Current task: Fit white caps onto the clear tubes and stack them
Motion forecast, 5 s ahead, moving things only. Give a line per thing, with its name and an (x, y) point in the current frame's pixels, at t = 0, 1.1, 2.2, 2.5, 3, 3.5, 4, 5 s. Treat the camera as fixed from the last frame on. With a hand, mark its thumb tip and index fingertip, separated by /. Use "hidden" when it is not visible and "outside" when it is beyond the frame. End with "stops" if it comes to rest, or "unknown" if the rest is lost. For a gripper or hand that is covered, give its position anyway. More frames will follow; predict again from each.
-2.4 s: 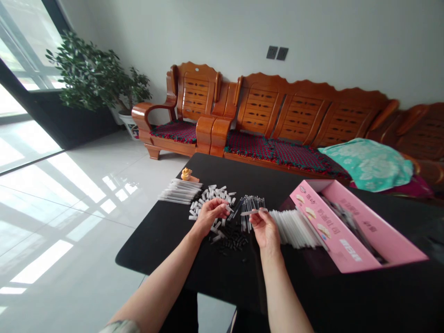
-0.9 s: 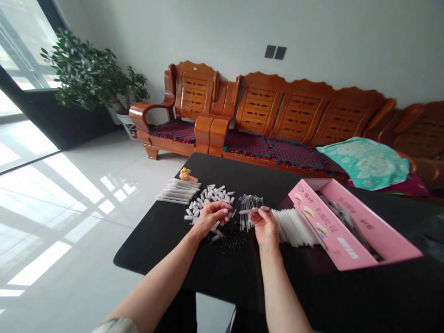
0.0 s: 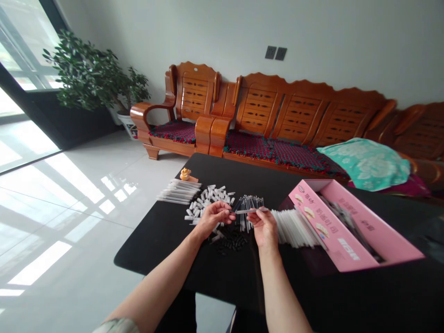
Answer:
clear pen tube: (250, 211) (249, 210) (248, 211) (247, 211) (247, 211) (247, 211) (247, 212) (260, 214)
left hand: (230, 211)/(230, 210) (232, 213)/(231, 211) (233, 212)/(231, 210) (232, 211)/(228, 218) (233, 213)/(230, 215) (233, 213)/(230, 209) (232, 211)/(230, 216) (239, 214)/(235, 211)

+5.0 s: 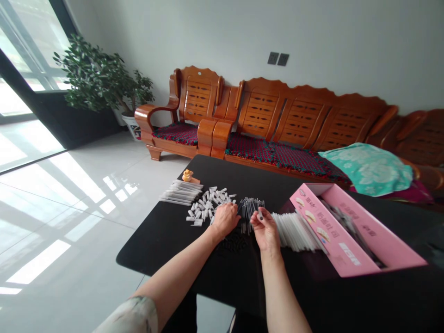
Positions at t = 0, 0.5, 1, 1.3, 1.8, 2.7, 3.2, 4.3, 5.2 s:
clear pen tube: (261, 216) (269, 215) (268, 215) (267, 215) (263, 215) (254, 216) (250, 217) (199, 194) (180, 185)
white pen cap: hidden hidden hidden (213, 209) (227, 210) (229, 212) (234, 216) hidden hidden
left hand: (240, 216)/(236, 213) (233, 210)/(233, 211) (228, 212)/(230, 212) (218, 208)/(221, 208) (227, 212)/(230, 213) (228, 209)/(225, 212) (235, 216)/(236, 216) (207, 191)/(207, 190) (185, 185)/(187, 181)
right hand: (259, 216)/(261, 209) (261, 212)/(259, 209) (260, 212)/(258, 209) (260, 212)/(258, 210) (256, 213)/(252, 211) (249, 215)/(246, 212) (248, 215)/(245, 213) (253, 213)/(249, 207) (271, 216)/(269, 217)

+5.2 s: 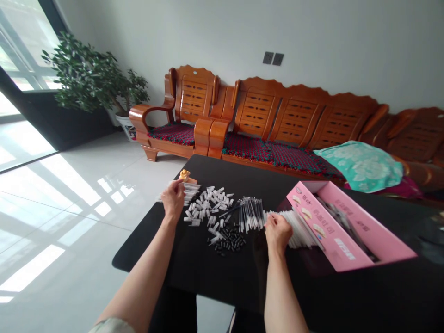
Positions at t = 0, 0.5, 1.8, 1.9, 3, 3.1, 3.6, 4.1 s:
clear pen tube: (266, 218) (265, 220) (262, 211) (261, 212) (268, 211) (268, 211) (253, 212) (263, 213)
left hand: (182, 185)/(184, 182) (202, 197)/(205, 195) (226, 212)/(224, 214) (227, 214)/(225, 215) (230, 214)/(230, 215) (230, 215)/(231, 216) (232, 211)/(239, 211) (229, 223)/(231, 222)
right hand: (268, 214)/(267, 215) (267, 226)/(267, 228) (259, 213)/(259, 215) (259, 213)/(259, 214) (270, 212)/(271, 211) (269, 212)/(270, 212) (253, 214)/(254, 212) (264, 214)/(264, 210)

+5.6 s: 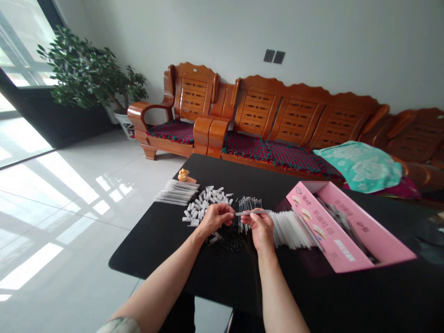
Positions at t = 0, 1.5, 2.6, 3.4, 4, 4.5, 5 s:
left hand: (235, 215)/(233, 214) (231, 208)/(227, 217) (229, 207)/(225, 212) (229, 208)/(227, 210) (229, 210)/(224, 217) stops
right hand: (252, 214)/(254, 211) (248, 212)/(250, 211) (245, 211)/(247, 211) stops

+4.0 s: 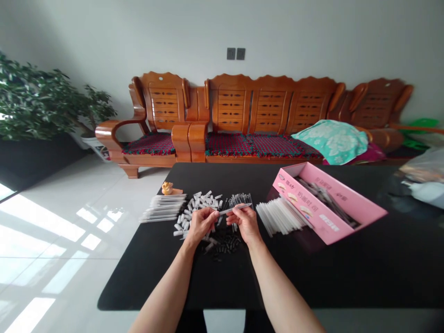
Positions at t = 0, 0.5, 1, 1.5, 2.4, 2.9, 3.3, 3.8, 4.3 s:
white pen cap: hidden hidden hidden hidden (212, 224) (213, 212) (214, 210) (213, 208) (218, 210)
left hand: (219, 212)/(216, 221) (219, 211)/(216, 222) (220, 213)/(217, 221) (214, 208)/(216, 218) (216, 229)/(214, 223) (215, 215)/(214, 211) (213, 209)/(213, 209) (212, 207)/(213, 206) (216, 210)/(216, 210)
right hand: (235, 209)/(235, 209) (234, 209)/(235, 209) (234, 208)/(236, 209) (234, 208)/(235, 208) (236, 210)/(235, 212) (234, 209)/(229, 209) (235, 210)/(230, 204) (242, 204)/(237, 203) (238, 205)/(234, 205)

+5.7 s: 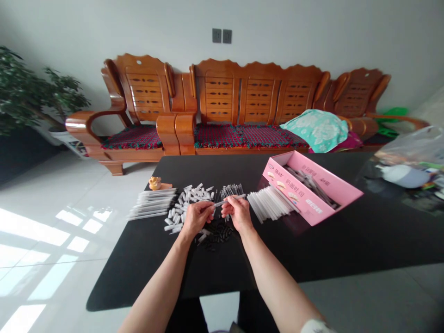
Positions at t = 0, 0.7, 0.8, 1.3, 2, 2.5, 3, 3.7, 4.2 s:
clear pen tube: (228, 201) (223, 203) (221, 206) (190, 194) (152, 194) (154, 194) hidden hidden hidden
clear pen tube: hidden hidden hidden hidden hidden (249, 204) (251, 201) (241, 193) (238, 194)
white pen cap: (214, 206) (212, 213) (211, 217) hidden hidden hidden hidden hidden hidden
left hand: (214, 207)/(216, 207) (213, 204)/(216, 203) (217, 208)/(218, 201) (194, 198)/(193, 190) (147, 201)/(151, 196) (187, 199)/(191, 193) (198, 205)/(202, 202) (215, 213)/(213, 212) (208, 209)/(207, 211)
right hand: (229, 197)/(225, 200) (226, 197)/(222, 203) (223, 199)/(220, 205) (226, 197)/(220, 201) (249, 191)/(244, 191) (246, 196)/(245, 197) (252, 202)/(251, 204) (241, 192)/(243, 189) (239, 193)/(240, 191)

